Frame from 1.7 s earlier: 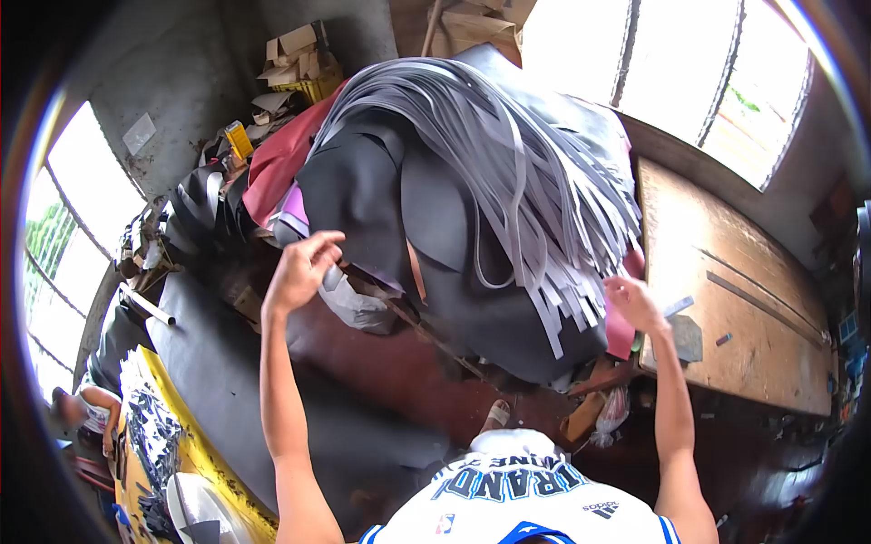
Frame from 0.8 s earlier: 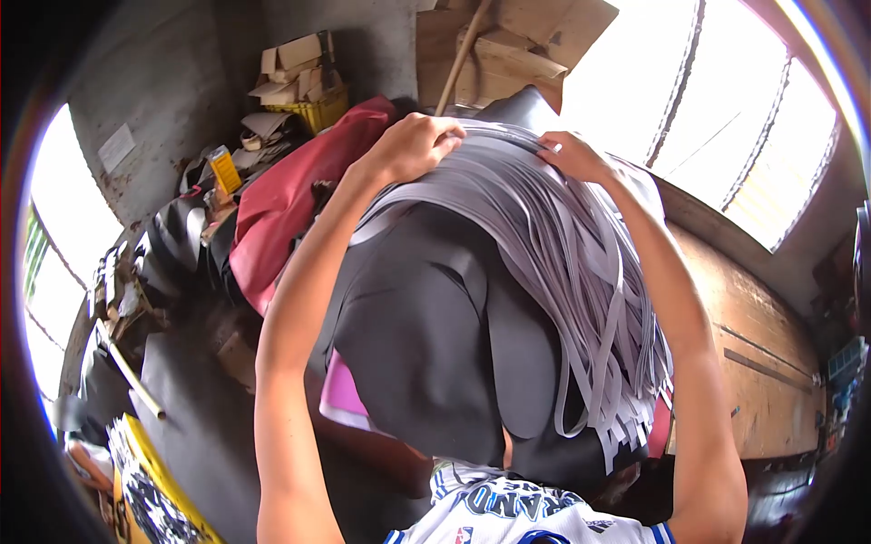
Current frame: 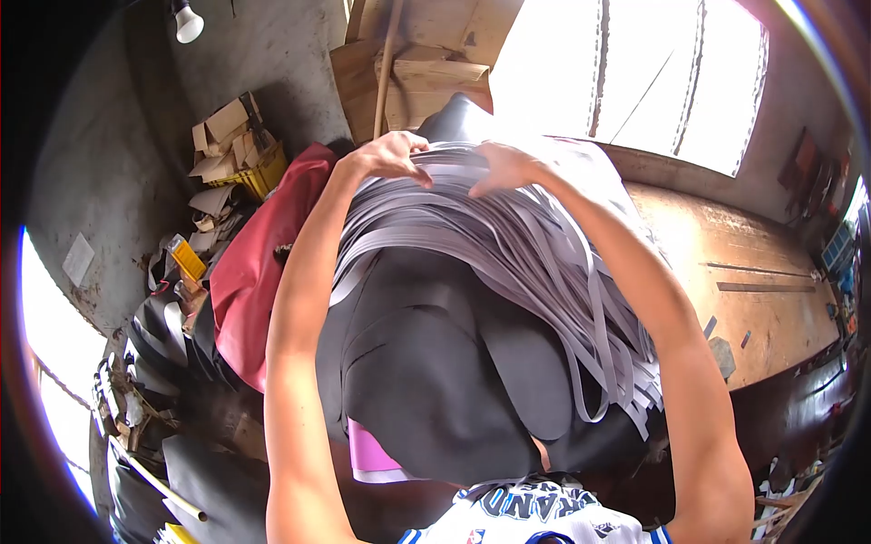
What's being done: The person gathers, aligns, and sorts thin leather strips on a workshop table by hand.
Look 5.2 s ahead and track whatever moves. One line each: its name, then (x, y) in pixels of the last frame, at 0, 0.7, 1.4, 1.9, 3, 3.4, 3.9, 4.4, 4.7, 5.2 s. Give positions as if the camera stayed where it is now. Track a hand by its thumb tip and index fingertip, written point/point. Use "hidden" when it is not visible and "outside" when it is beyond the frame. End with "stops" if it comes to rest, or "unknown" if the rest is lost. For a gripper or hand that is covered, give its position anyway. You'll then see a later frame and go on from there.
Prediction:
bundle of grey leather strips: hidden (458, 156) (453, 130) (447, 130) (555, 73) (746, 143) (817, 238) hidden hidden hidden
left hand: (426, 184)/(426, 161) (426, 173)/(443, 154) (424, 161)/(418, 153) (406, 171)/(406, 156) (539, 82)/(533, 71) (731, 157)/(706, 138) (811, 244)/(800, 231) (812, 383)/(819, 370) unknown
right hand: (473, 194)/(477, 159) (473, 194)/(477, 160) (476, 148)/(475, 117) (465, 146)/(474, 137) (679, 86)/(684, 89) (803, 168)/(803, 167) unknown

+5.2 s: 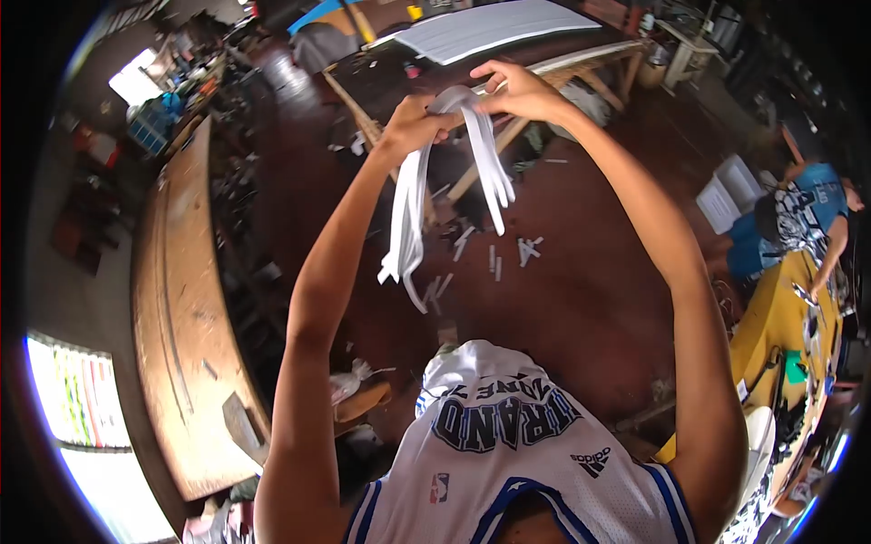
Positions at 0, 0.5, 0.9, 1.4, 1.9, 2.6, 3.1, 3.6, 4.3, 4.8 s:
bundle of grey leather strips: (453, 98) (529, 63) (565, 49) (533, 42) (508, 72) (473, 92) (524, 74) (602, 53) (509, 85) (491, 62)
left hand: (459, 118)/(455, 118) (524, 77)/(529, 68) (569, 41)/(570, 39) (571, 18)/(565, 15) (558, 30)/(551, 23) (505, 35)/(494, 26) (504, 63)/(487, 54) (537, 169)/(526, 164) (370, 192)/(366, 191) (367, 131)/(368, 127)
right hand: (473, 111)/(474, 76) (535, 92)/(532, 92) (577, 99)/(575, 96) (601, 108)/(596, 101) (597, 125)/(587, 120) (591, 130)/(587, 127) (618, 57)/(614, 51) outside (567, 1)/outside (586, 25)/(580, 21)

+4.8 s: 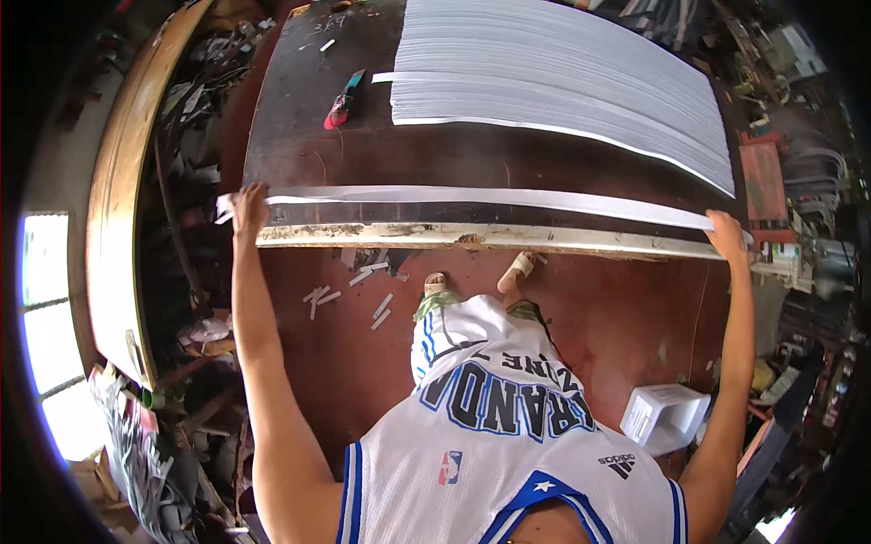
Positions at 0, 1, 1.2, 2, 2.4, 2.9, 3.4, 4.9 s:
bundle of grey leather strips: (476, 196) (501, 195) (511, 189) (603, 200) (603, 200) (603, 200) (570, 197) (511, 188)
single grey leather strip: hidden (457, 215) (476, 219) (547, 244) (533, 237) (530, 242) (614, 255) (614, 255)
left hand: (258, 201)/(265, 187) (294, 197)/(293, 189) (289, 212)/(287, 205) (349, 228)/(347, 213) (390, 224)/(388, 212) (409, 224)/(407, 210) (399, 200)/(408, 173) (387, 192)/(390, 164)
right hand: (707, 228)/(708, 212) (680, 235)/(682, 222) (685, 234)/(688, 221) (679, 252)/(681, 240) (695, 250)/(696, 239) (698, 249)/(700, 239) (670, 232)/(671, 214) (631, 221)/(629, 203)

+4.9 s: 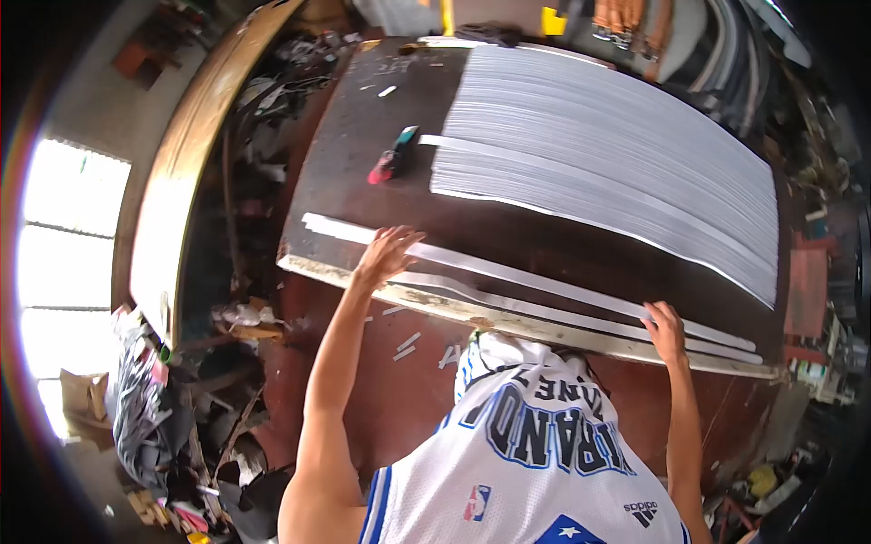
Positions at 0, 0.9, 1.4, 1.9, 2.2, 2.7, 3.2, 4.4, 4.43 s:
bundle of grey leather strips: (524, 279) (623, 292) (630, 303) (669, 304) (693, 310) (706, 311) stops
left hand: (413, 258)/(420, 234) (395, 251)/(390, 234) (541, 286)/(545, 258) (629, 300)/(624, 281) (650, 310)/(659, 288) (685, 319)/(701, 300) (685, 322)/(704, 315) (701, 325)/(711, 322) (703, 325)/(712, 321)
right hand: (644, 323)/(646, 305) (662, 318)/(674, 302) (711, 345)/(719, 319) (719, 322)/(722, 310) (737, 329)/(751, 314) (738, 333)/(745, 331) stops

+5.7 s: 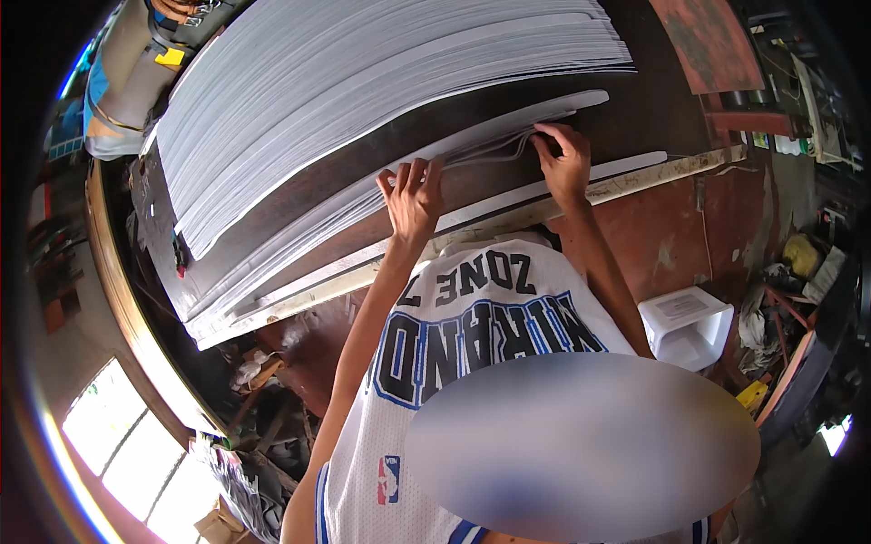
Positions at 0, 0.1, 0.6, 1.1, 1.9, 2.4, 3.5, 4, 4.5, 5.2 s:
bundle of grey leather strips: (381, 188) (381, 189) (379, 190) (376, 189) (373, 194) (332, 216) (264, 252) (261, 259) stops
left hand: (434, 174)/(438, 162) (433, 174)/(439, 162) (431, 179)/(437, 161) (430, 181)/(438, 160) (434, 191)/(443, 173) (390, 205)/(388, 192) (212, 309)/(202, 308) (205, 325)/(203, 328) (198, 324)/(194, 321) (203, 332)/(199, 329)
right hand: (535, 137)/(538, 126) (538, 137)/(541, 128) (532, 149)/(524, 131) (510, 159)/(503, 146) (524, 165)/(522, 155) (533, 148)/(525, 143) (561, 124)/(562, 117) (571, 129)/(566, 117) (574, 131)/(573, 119) (579, 131)/(579, 118)

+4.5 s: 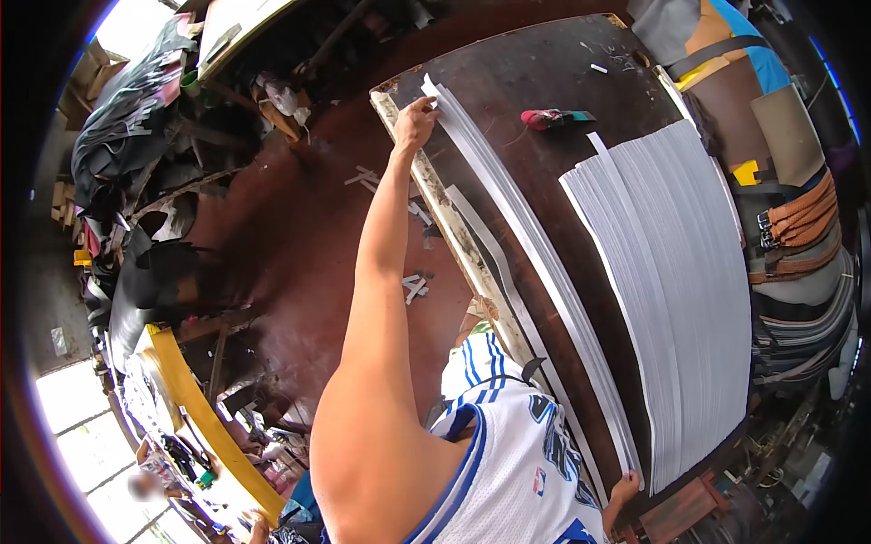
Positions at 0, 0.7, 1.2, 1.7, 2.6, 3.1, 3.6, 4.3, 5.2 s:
bundle of grey leather strips: (550, 269) (557, 279) (557, 286) (566, 304) (589, 364) (629, 426) (642, 454) (644, 446) (640, 444)
single grey leather strip: hidden hidden hidden hidden hidden hidden hidden (643, 437) (663, 434)
left hand: (436, 112)/(435, 100) (424, 121)/(428, 115) (438, 116)/(428, 100) (418, 117)/(414, 108) (595, 276)/(605, 274) (621, 464)/(634, 463) (633, 485)/(645, 481) (643, 478)/(656, 471) (642, 476)/(645, 470)
right hand: (626, 476)/(630, 472) (626, 477)/(631, 474) (625, 479)/(630, 475) (622, 477)/(629, 473) (620, 471)/(631, 471) (633, 482)/(633, 479) (637, 497)/(650, 490) (650, 487)/(658, 481) (644, 488)/(652, 484)

